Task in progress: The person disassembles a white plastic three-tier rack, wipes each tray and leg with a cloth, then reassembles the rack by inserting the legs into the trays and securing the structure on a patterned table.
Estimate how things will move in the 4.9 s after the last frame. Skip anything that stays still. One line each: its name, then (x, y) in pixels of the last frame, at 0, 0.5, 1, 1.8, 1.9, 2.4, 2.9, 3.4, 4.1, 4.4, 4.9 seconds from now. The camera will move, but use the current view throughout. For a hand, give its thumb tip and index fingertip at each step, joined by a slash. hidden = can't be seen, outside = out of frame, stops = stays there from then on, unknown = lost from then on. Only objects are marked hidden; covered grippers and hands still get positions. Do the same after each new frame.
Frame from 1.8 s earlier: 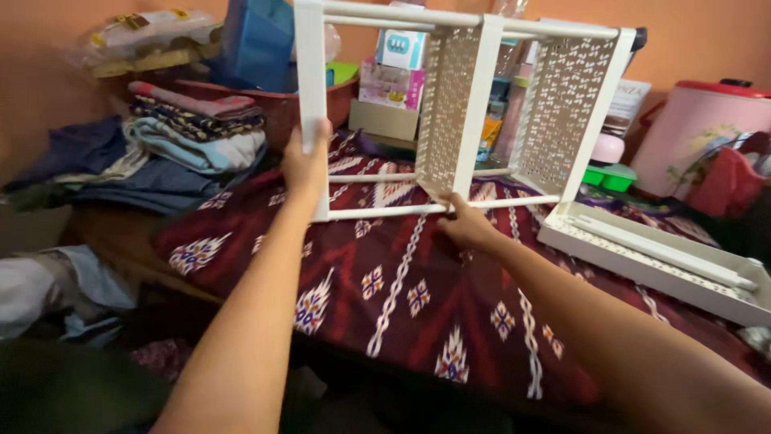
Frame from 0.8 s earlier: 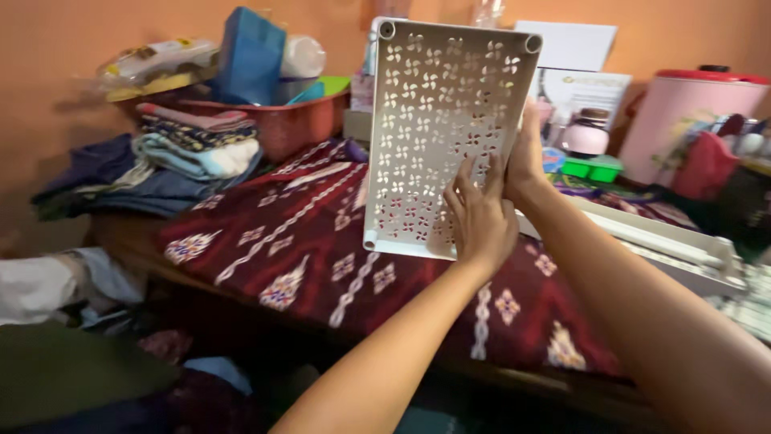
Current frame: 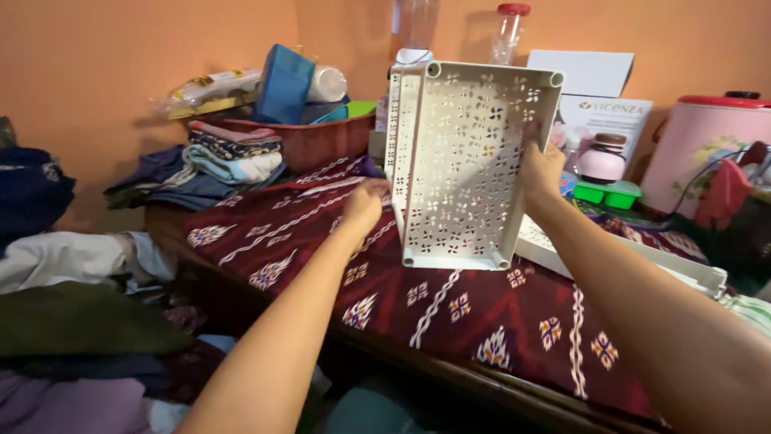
white plastic three-tier rack: (460, 163) (459, 162) (460, 164) (462, 165) (462, 169) (463, 163) (463, 168) (460, 167) (419, 161) (385, 155) (379, 156)
left hand: (381, 187)/(392, 180) (395, 252)/(413, 229) (410, 241)/(421, 251) (403, 198)/(416, 198) (399, 149)/(419, 156) (424, 52)/(453, 84) (420, 45)/(449, 84) (420, 52)/(443, 96) (425, 37)/(405, 14) (465, 58)/(410, 18) (444, 72)/(412, 50)
right hand: (533, 124)/(520, 151) (463, 174)/(510, 151) (409, 237)/(423, 250) (419, 216)/(442, 230) (431, 179)/(452, 196) (433, 79)/(445, 105) (442, 104)/(443, 108) (448, 94)/(454, 116) (492, 69)/(467, 85) (462, 70)/(443, 89) (431, 72)/(428, 70)

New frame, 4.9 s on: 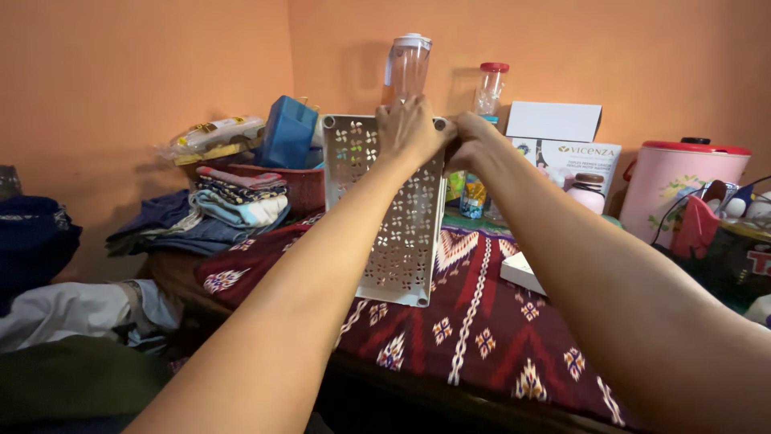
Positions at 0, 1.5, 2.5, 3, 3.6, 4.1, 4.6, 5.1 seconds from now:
white plastic three-tier rack: (392, 205) (389, 169) (365, 186) (381, 189) (389, 182) (383, 180) stops
left hand: (455, 129)/(422, 109) (404, 128)/(398, 115) (278, 112)/(267, 118) (268, 107)/(238, 120) (289, 135)/(282, 111) (291, 153)/(301, 120) (304, 152)/(308, 134) (307, 150)/(311, 132)
right hand: (437, 126)/(435, 125) (419, 95)/(415, 107) (291, 129)/(301, 129) (282, 135)/(275, 121) (296, 139)/(283, 122) (292, 142)/(282, 136) (311, 141)/(321, 145) (313, 139)/(320, 144)

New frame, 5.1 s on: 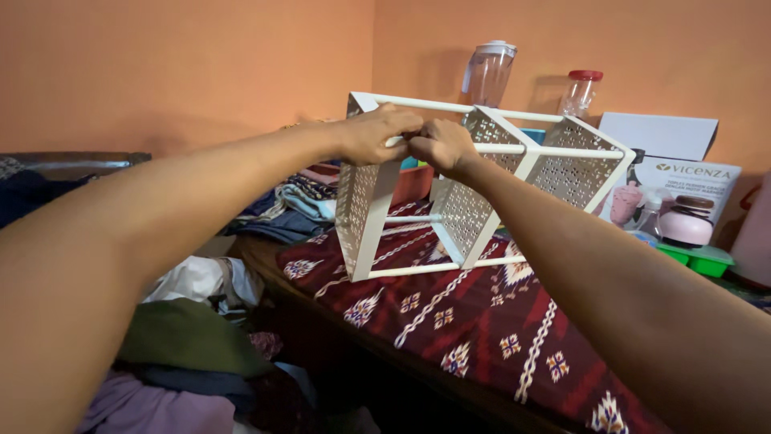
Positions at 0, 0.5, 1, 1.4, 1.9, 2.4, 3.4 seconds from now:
white plastic three-tier rack: (475, 190) (474, 188) (453, 183) (466, 182) (475, 191) (509, 194) (505, 189)
left hand: (407, 153)/(413, 137) (384, 237)/(356, 212) (393, 221)/(381, 215) (375, 188)/(373, 191) (367, 186)/(364, 194) (391, 235)/(368, 216) (377, 251)/(368, 240)
right hand: (413, 144)/(417, 149) (417, 217)/(418, 170) (399, 275)/(403, 269) (400, 250)/(389, 246) (382, 246)/(384, 246) (419, 202)/(425, 200) (391, 139)/(403, 132)

